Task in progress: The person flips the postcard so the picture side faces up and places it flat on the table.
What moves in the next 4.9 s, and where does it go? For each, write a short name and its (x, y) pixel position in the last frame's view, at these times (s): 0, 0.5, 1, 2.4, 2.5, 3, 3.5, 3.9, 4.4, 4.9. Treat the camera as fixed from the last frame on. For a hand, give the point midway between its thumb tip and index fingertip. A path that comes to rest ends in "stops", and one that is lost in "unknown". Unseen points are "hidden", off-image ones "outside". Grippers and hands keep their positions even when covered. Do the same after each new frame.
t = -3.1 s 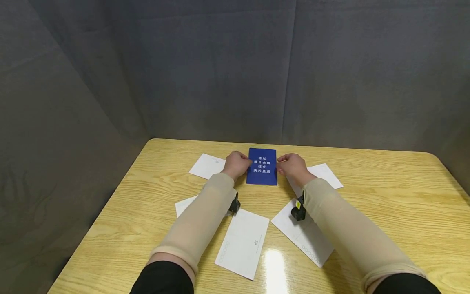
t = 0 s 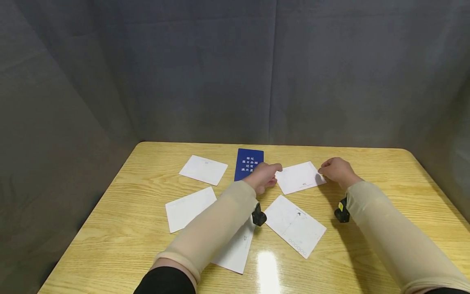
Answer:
green postcard with white back: (300, 177) (302, 177) (303, 177) (301, 172) (301, 173) (299, 172) (298, 170) (299, 170) (299, 165) (299, 170)

